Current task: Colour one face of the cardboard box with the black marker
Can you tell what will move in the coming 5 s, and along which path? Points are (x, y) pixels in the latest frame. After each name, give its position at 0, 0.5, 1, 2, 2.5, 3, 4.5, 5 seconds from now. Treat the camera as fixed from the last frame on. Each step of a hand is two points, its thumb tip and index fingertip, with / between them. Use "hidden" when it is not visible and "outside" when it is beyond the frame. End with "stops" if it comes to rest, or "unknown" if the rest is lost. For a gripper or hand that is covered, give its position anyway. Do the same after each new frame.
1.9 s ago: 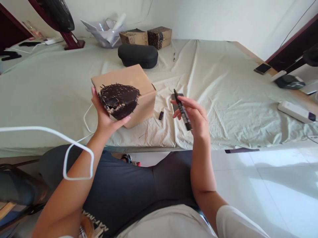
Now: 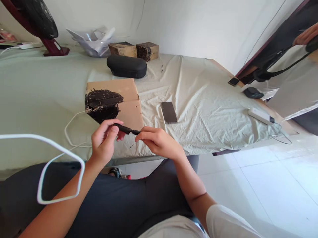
cardboard box with black scribbled patch: (114, 106) (114, 106) (114, 106) hidden hidden (122, 88) (117, 103) (122, 108)
black marker: (136, 133) (137, 131) (156, 115) hidden hidden hidden hidden hidden
black marker cap: (123, 128) (130, 127) (153, 104) hidden hidden hidden hidden hidden
smartphone in a pale case: (169, 112) (169, 112) (169, 112) (158, 114) (85, 139) (119, 126) (166, 111) (166, 111)
left hand: (118, 126)/(123, 123) (129, 129)/(131, 120) (100, 117)/(74, 101) unknown
right hand: (144, 138)/(136, 144) (141, 138)/(133, 144) (154, 117)/(149, 107) (176, 95)/(142, 96) (108, 115)/(67, 122) (135, 112)/(116, 118) (148, 137)/(145, 105) unknown

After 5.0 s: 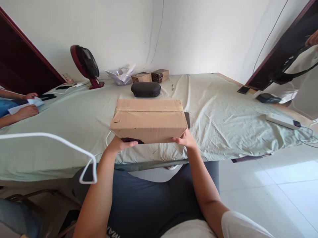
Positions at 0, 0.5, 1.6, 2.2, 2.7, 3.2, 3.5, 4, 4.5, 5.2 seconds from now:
cardboard box with black scribbled patch: (149, 121) (156, 117) (149, 129) (141, 120) (152, 133) (148, 124) (151, 133) (159, 131) (157, 129) (151, 130)
left hand: (135, 142)/(133, 129) (136, 138)/(136, 119) (143, 140)/(142, 123) (119, 120)/(128, 117) (140, 140)/(130, 115) (158, 140)/(129, 119) (135, 133)/(142, 124) (141, 128)/(142, 122) (146, 145)/(137, 117) (138, 133)/(136, 114)

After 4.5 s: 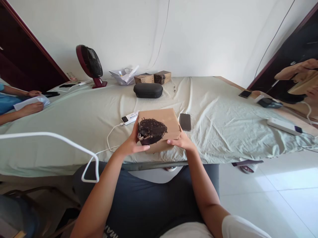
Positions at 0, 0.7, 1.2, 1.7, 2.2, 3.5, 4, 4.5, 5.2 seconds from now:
cardboard box with black scribbled patch: (158, 129) (153, 130) (152, 129) (152, 129) (151, 129) (153, 131) (142, 128) stops
black marker: hidden hidden (173, 117) (174, 120) (173, 127) (155, 108) (178, 111) (171, 136) (169, 137)
black marker cap: hidden hidden (173, 107) (173, 111) hidden hidden (165, 125) stops
left hand: (148, 145)/(139, 116) (140, 132)/(138, 114) (141, 131)/(139, 113) (141, 131)/(140, 114) (140, 131)/(137, 113) (141, 131)/(135, 113) (130, 129)/(127, 114) (126, 128)/(124, 114) (127, 128)/(126, 114)

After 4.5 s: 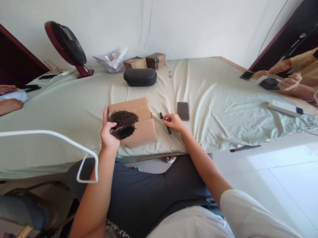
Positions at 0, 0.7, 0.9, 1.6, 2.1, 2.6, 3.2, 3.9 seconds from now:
cardboard box with black scribbled patch: (133, 122) (132, 122) (132, 122) (133, 122) (133, 122) (132, 122) (141, 105) (142, 108)
black marker: (167, 126) (166, 127) (167, 124) (165, 119) (163, 118) (165, 119) hidden hidden
black marker cap: (161, 116) (160, 114) (162, 110) (167, 112) (165, 114) (169, 112) hidden hidden
left hand: (115, 121)/(111, 105) (116, 122)/(113, 106) (116, 121)/(113, 105) (116, 122)/(111, 106) (115, 122)/(110, 106) (113, 122)/(108, 105) (102, 120)/(117, 113) (137, 129)/(124, 112)
right hand: (165, 122)/(163, 122) (160, 117)/(163, 115) (161, 112)/(163, 113) (166, 111)/(164, 116) (166, 113)/(163, 118) (158, 126)/(154, 120) (166, 115)/(173, 81) (168, 125)/(173, 94)

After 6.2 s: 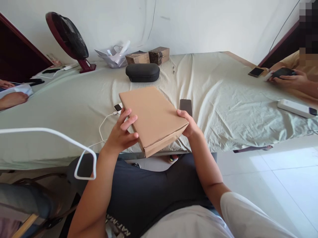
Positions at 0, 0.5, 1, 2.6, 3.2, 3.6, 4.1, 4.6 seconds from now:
cardboard box with black scribbled patch: (152, 119) (144, 106) (145, 110) (130, 115) (137, 122) (140, 121) (143, 121) (146, 122)
black marker: hidden hidden hidden (166, 115) (169, 115) (170, 116) (182, 121) (125, 75)
black marker cap: hidden hidden hidden (169, 110) (163, 115) (165, 111) hidden hidden
right hand: (175, 107)/(162, 112) (143, 133)/(166, 96) (167, 111)/(159, 105) (148, 138)/(154, 102) (166, 117)/(162, 115) (165, 114)/(164, 113) (178, 118)/(172, 117) (112, 79)/(115, 91)

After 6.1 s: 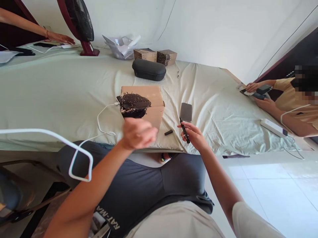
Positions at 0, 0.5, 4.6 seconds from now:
cardboard box with black scribbled patch: (143, 108) (143, 108) (142, 100)
black marker: (184, 130) (185, 138) (170, 111)
black marker cap: (168, 132) (171, 131) (166, 104)
left hand: (154, 131)/(155, 123) (169, 133)/(169, 131) (135, 113)/(115, 86)
right hand: (185, 129)/(181, 123) (185, 141)/(179, 135) (184, 117)/(192, 111)

